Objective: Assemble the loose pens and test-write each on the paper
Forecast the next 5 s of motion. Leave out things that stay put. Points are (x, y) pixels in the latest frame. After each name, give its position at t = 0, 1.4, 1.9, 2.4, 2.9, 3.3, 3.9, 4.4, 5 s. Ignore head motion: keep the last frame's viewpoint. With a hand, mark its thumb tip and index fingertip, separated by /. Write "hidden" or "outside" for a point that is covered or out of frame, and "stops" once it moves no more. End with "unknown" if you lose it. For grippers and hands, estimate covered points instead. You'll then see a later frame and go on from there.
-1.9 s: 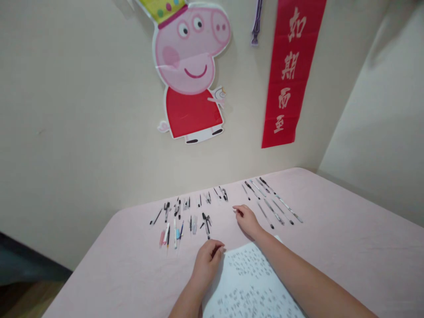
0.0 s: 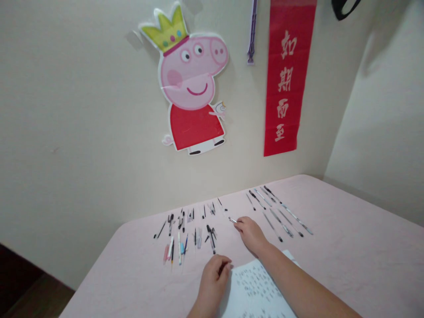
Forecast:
clear pen barrel with black grip: (235, 222) (220, 253) (210, 247) (200, 248) (194, 250) (190, 252) (191, 251) (195, 250) (200, 250)
thin black ink refill: (221, 204) (221, 204) (246, 221) (248, 220) (229, 227) (223, 239) (223, 240) (223, 243) (221, 247)
left hand: (229, 265)/(232, 265) (228, 259)/(228, 262) (218, 250)/(218, 256) (208, 246)/(207, 248) (201, 249)/(199, 249) (197, 249)/(197, 249) (198, 248)/(196, 248) (206, 246)/(202, 247) (211, 247)/(208, 248)
right hand: (239, 227)/(233, 228) (232, 236)/(229, 234) (254, 228)/(253, 226) (256, 227)/(255, 227) (239, 231)/(231, 230) (233, 243)/(229, 240) (233, 243)/(228, 242) (232, 242)/(226, 240) (229, 249)/(224, 242)

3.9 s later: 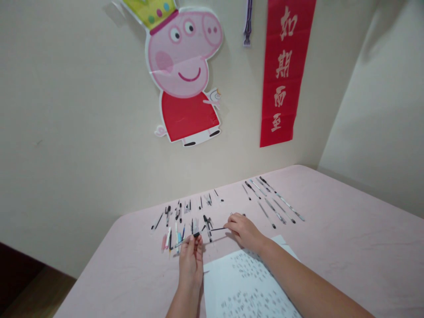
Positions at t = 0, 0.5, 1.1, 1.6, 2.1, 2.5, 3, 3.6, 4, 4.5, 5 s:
clear pen barrel with black grip: (187, 240) (191, 239) (196, 238) (197, 238) (201, 237) (200, 237) (198, 237) stops
thin black ink refill: (219, 229) (219, 232) (217, 235) (216, 237) (218, 239) hidden hidden hidden hidden hidden hidden
small pen tip cone: (232, 214) (232, 214) (232, 214) (232, 214) (232, 214) (232, 214) (230, 218) (228, 224) (226, 225) (224, 229) (219, 233)
left hand: (194, 237)/(193, 237) (202, 235)/(199, 236) (207, 235)/(204, 237) (207, 236)/(204, 238) (210, 236)/(209, 239) (208, 236)/(207, 237) (208, 236)/(205, 237) stops
right hand: (228, 231)/(224, 230) (228, 230)/(221, 229) (224, 237)/(219, 231) (223, 237)/(223, 238) (218, 241)/(218, 245) (223, 243)/(214, 242) (232, 223)/(228, 215) (232, 225)/(227, 228) (229, 226)/(224, 226) (223, 227)/(223, 232) (219, 235)/(220, 234)

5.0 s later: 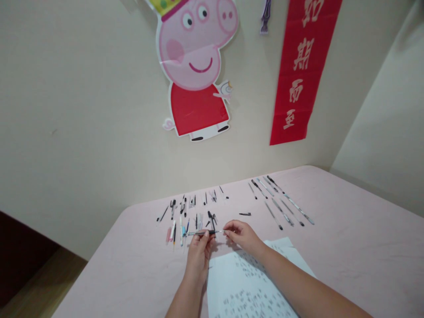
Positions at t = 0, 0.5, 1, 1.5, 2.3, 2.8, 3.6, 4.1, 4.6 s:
right hand: (223, 232)/(224, 231) (222, 234)/(223, 234) (224, 234)/(223, 234) (224, 233)/(223, 234) (225, 229)/(227, 240) stops

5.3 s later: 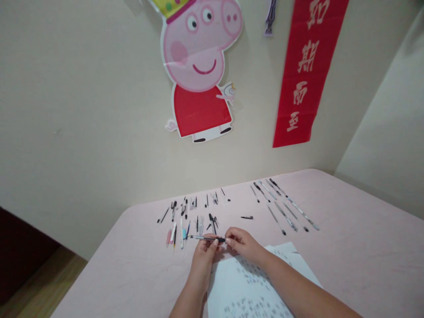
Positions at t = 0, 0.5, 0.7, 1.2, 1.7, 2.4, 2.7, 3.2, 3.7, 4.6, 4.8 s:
clear pen barrel with black grip: (208, 238) (213, 240) (215, 239) (222, 228) (258, 249) (270, 251) (268, 255) (260, 263) (259, 266) (260, 265) (262, 263)
small pen tip cone: (226, 240) hidden hidden hidden (244, 266) (250, 261) hidden hidden hidden hidden hidden
left hand: (219, 240)/(216, 238) (224, 244)/(221, 242) (224, 244)/(221, 242) (224, 245)/(220, 239) (227, 249)/(224, 249) (227, 258)/(230, 260) (231, 274)/(238, 271) (228, 307)/(247, 294) stops
right hand: (225, 240)/(228, 245) (223, 247)/(225, 249) (223, 250)/(223, 249) (227, 241)/(228, 244) (244, 262)/(245, 266) (250, 260)/(251, 261) (249, 266)/(248, 265) (249, 279)/(245, 281) (247, 277)/(244, 281) (250, 280)/(245, 282) (251, 276)/(246, 278)

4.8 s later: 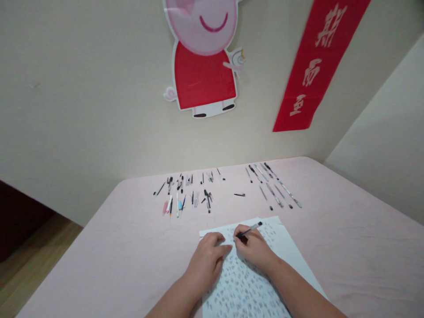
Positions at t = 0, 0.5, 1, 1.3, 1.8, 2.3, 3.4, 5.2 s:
clear pen barrel with black grip: (249, 230) (248, 231) (248, 230) (248, 231) (248, 229) (248, 230) (255, 241) (262, 212)
clear pen cap with black clip: (240, 194) (240, 194) (240, 194) (240, 194) (240, 194) (240, 194) (240, 194) (231, 201)
small pen tip cone: hidden hidden hidden hidden hidden hidden (238, 226) (247, 199)
left hand: (218, 259)/(234, 250) (218, 259)/(234, 250) (217, 258)/(234, 249) (218, 257)/(235, 249) (218, 259)/(234, 250) (218, 258)/(234, 250) (220, 252)/(231, 250) (230, 203)/(233, 198)
right hand: (239, 239)/(234, 240) (239, 241)/(234, 244) (239, 241)/(235, 242) (238, 242)/(234, 244) (240, 242)/(235, 244) (240, 243)/(235, 245) (237, 229)/(231, 226) (258, 210)/(253, 209)

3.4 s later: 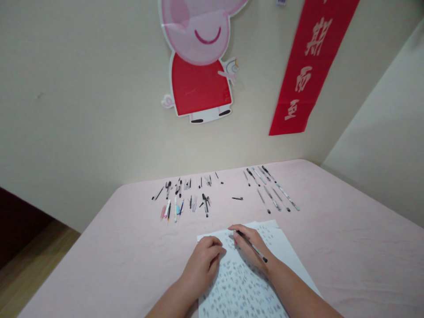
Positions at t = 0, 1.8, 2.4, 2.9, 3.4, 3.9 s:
clear pen barrel with black grip: (252, 246) (259, 216) (248, 223) (247, 223) (243, 223) (242, 223)
clear pen cap with black clip: (237, 198) (229, 205) (220, 211) (223, 215) stops
small pen tip cone: (235, 230) (244, 203) (229, 216) hidden hidden hidden
left hand: (217, 257)/(228, 255) (228, 207)/(231, 202) (220, 212)/(215, 211) (224, 216)/(219, 215) stops
right hand: (234, 234)/(228, 231) (255, 214)/(250, 213) (249, 218)/(243, 219) (247, 220)/(241, 221) (243, 220)/(238, 222) (242, 221)/(237, 222)

